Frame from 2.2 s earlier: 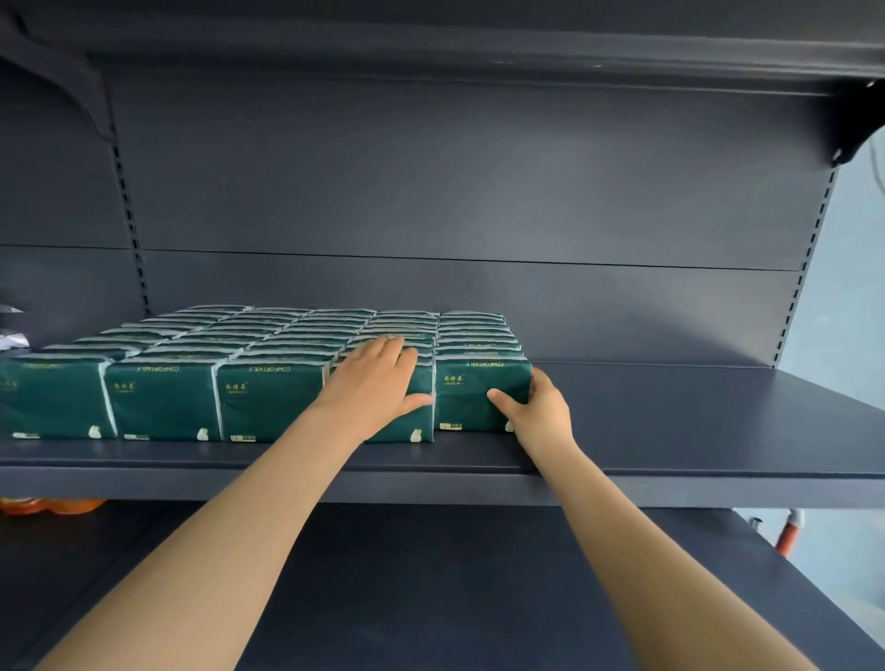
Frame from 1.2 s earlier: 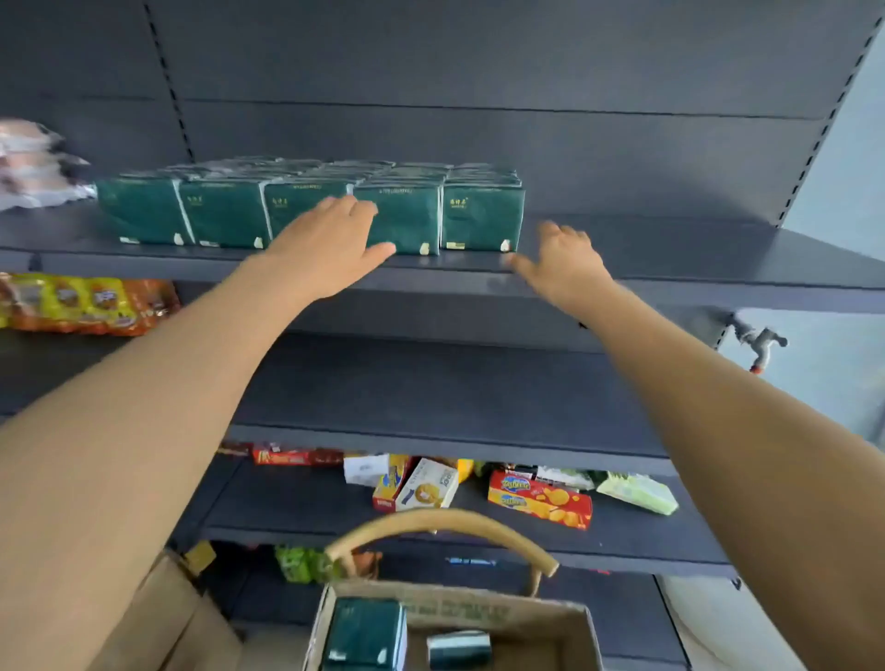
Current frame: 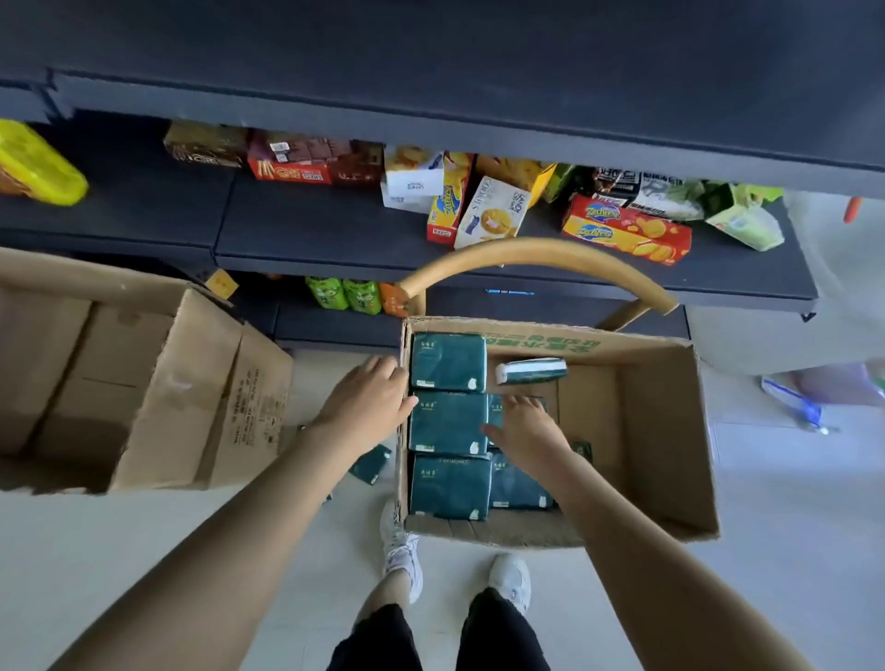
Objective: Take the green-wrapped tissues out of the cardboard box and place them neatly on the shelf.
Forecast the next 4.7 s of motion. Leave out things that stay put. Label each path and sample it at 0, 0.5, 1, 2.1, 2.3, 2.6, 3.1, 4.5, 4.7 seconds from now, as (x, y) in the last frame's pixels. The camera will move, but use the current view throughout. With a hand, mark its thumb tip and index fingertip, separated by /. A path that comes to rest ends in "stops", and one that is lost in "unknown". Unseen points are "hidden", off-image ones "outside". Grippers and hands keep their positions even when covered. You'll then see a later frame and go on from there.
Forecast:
green tissue pack: (448, 423) (448, 422) (547, 448) (634, 378) (707, 308) outside hidden outside outside
green tissue pack: hidden hidden (453, 420) (481, 388) (505, 321) (606, 101) hidden hidden hidden
left hand: (418, 386)/(403, 370) (418, 403)/(407, 385) (465, 438)/(449, 427) (472, 391)/(457, 354) (495, 305)/(472, 274) (594, 33)/outside unknown
right hand: (483, 423)/(504, 394) (450, 421)/(470, 433) (553, 449)/(560, 455) (648, 373)/(653, 377) (721, 302)/(728, 311) outside unknown

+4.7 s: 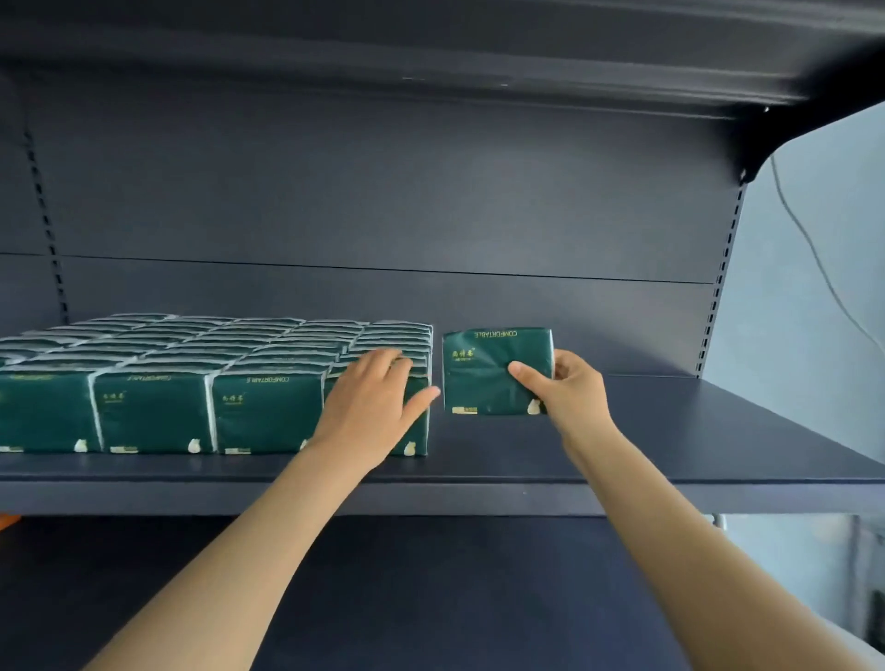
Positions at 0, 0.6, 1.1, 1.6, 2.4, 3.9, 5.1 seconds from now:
green tissue pack: (498, 371) (467, 353) (465, 351) stops
left hand: (436, 381)/(407, 367) (429, 392)/(391, 366) (427, 392)/(390, 369) (422, 389)/(383, 383) (103, 628)/(106, 575) outside outside
right hand: (511, 365)/(521, 365) (473, 350)/(485, 349) (469, 350)/(485, 351) (490, 340)/(510, 353) (352, 609)/(409, 542) outside outside

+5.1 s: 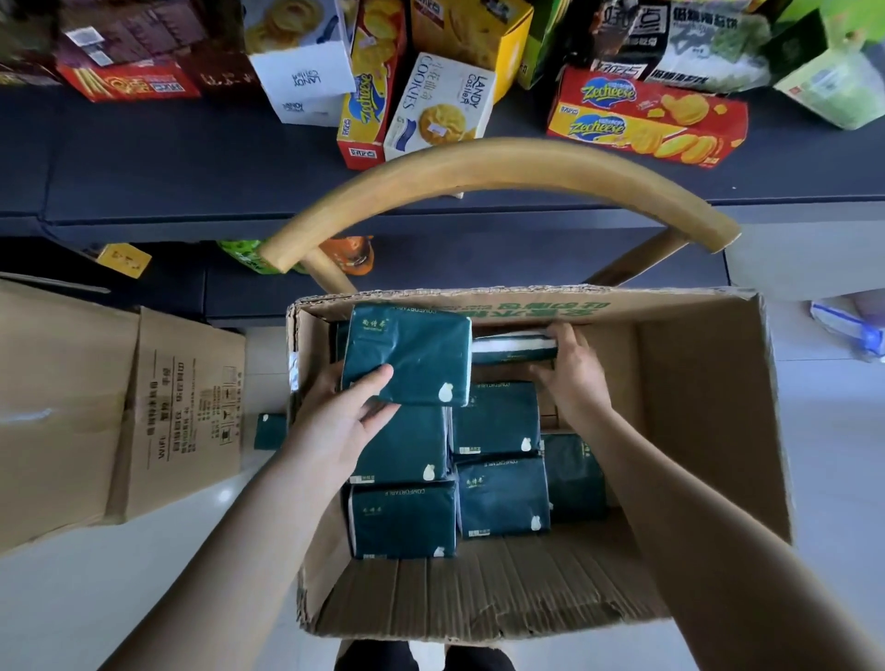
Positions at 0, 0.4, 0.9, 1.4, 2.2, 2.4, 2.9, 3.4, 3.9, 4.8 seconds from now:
green tissue pack: (513, 347) (532, 362) (828, 227) hidden hidden hidden hidden hidden hidden hidden
left hand: (390, 369)/(382, 350) (399, 382)/(386, 364) outside unknown
right hand: (536, 366)/(547, 332) (554, 372)/(576, 354) outside unknown

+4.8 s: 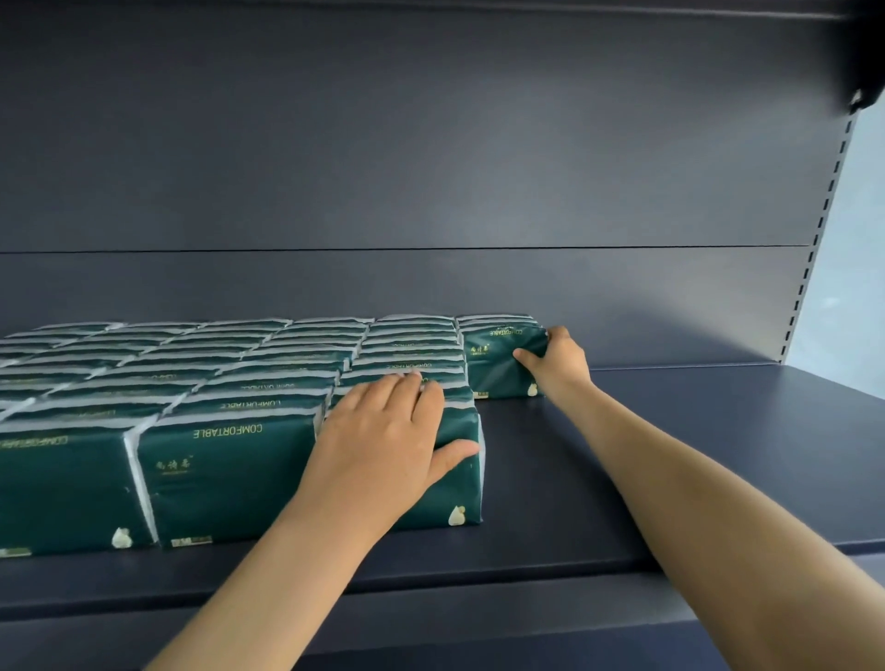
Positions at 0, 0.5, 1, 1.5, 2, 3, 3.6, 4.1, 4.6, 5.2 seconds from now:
left hand: (473, 417)/(410, 419) (484, 426)/(434, 380) (418, 456)/(374, 392) unknown
right hand: (518, 349)/(542, 339) (531, 369)/(547, 381) (592, 443)/(625, 376) unknown

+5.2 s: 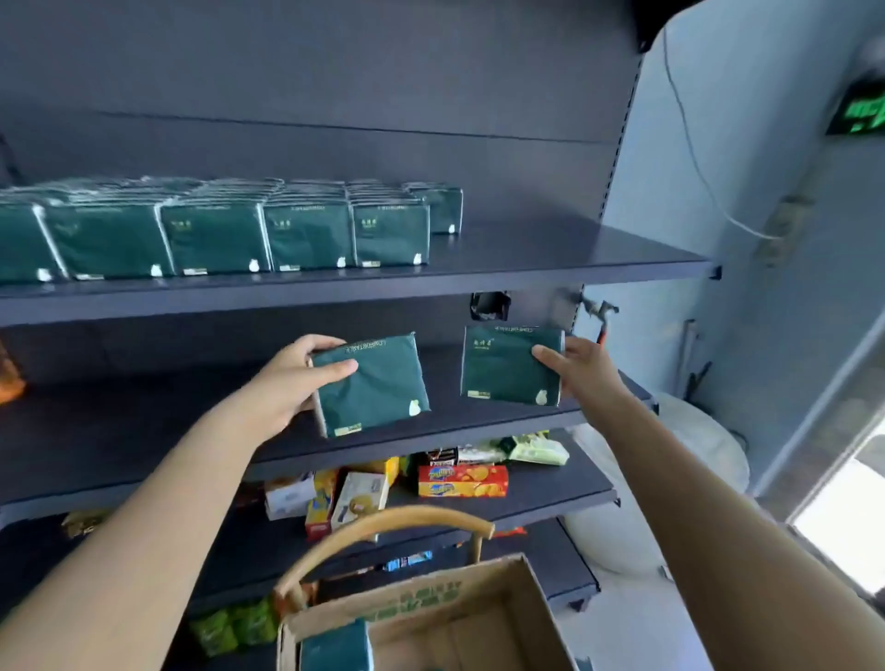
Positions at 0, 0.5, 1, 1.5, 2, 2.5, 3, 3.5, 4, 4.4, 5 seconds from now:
green tissue pack: (369, 385) (449, 244) (444, 207) (422, 208) (428, 219) (462, 231) (464, 206) (444, 216) stops
green tissue pack: (512, 364) (526, 237) (470, 204) (440, 197) (458, 177) (458, 177) (458, 177) hidden hidden hidden hidden
left hand: (356, 367)/(351, 347) (428, 228)/(414, 207) (428, 193)/(412, 175) (407, 199)/(396, 180) (416, 206)/(404, 187) (445, 213)/(434, 196) (439, 208)/(416, 178) (427, 225)/(391, 224) (435, 221)/(400, 211) (422, 204)/(396, 188) (417, 289)/(383, 280)
right hand: (530, 350)/(533, 354) (524, 226)/(528, 230) (466, 200)/(471, 201) (448, 205)/(457, 208) (467, 191)/(464, 209) (472, 229)/(475, 211) (474, 199)/(480, 190) (446, 208)/(462, 202) (444, 210)/(456, 210) (470, 201)/(492, 201) (505, 288)/(512, 263)

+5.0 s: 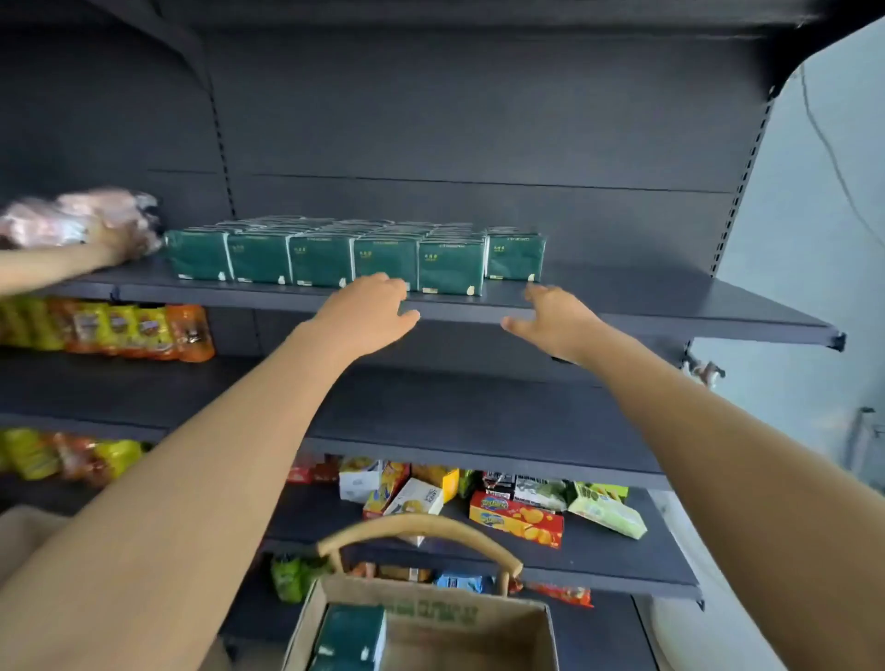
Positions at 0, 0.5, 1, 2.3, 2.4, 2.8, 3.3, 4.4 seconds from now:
green tissue pack: hidden outside outside outside outside outside (365, 533) (447, 287)
green tissue pack: hidden outside outside outside outside outside (450, 555) (544, 279)
left hand: (416, 308)/(399, 299) (359, 521)/(347, 510) (319, 637)/(308, 640) outside outside outside (341, 530)/(343, 524) (423, 285)/(421, 276)
right hand: (503, 319)/(526, 299) (444, 519)/(466, 491) (402, 661)/(424, 643) outside outside outside (461, 537)/(480, 527) (561, 261)/(569, 259)

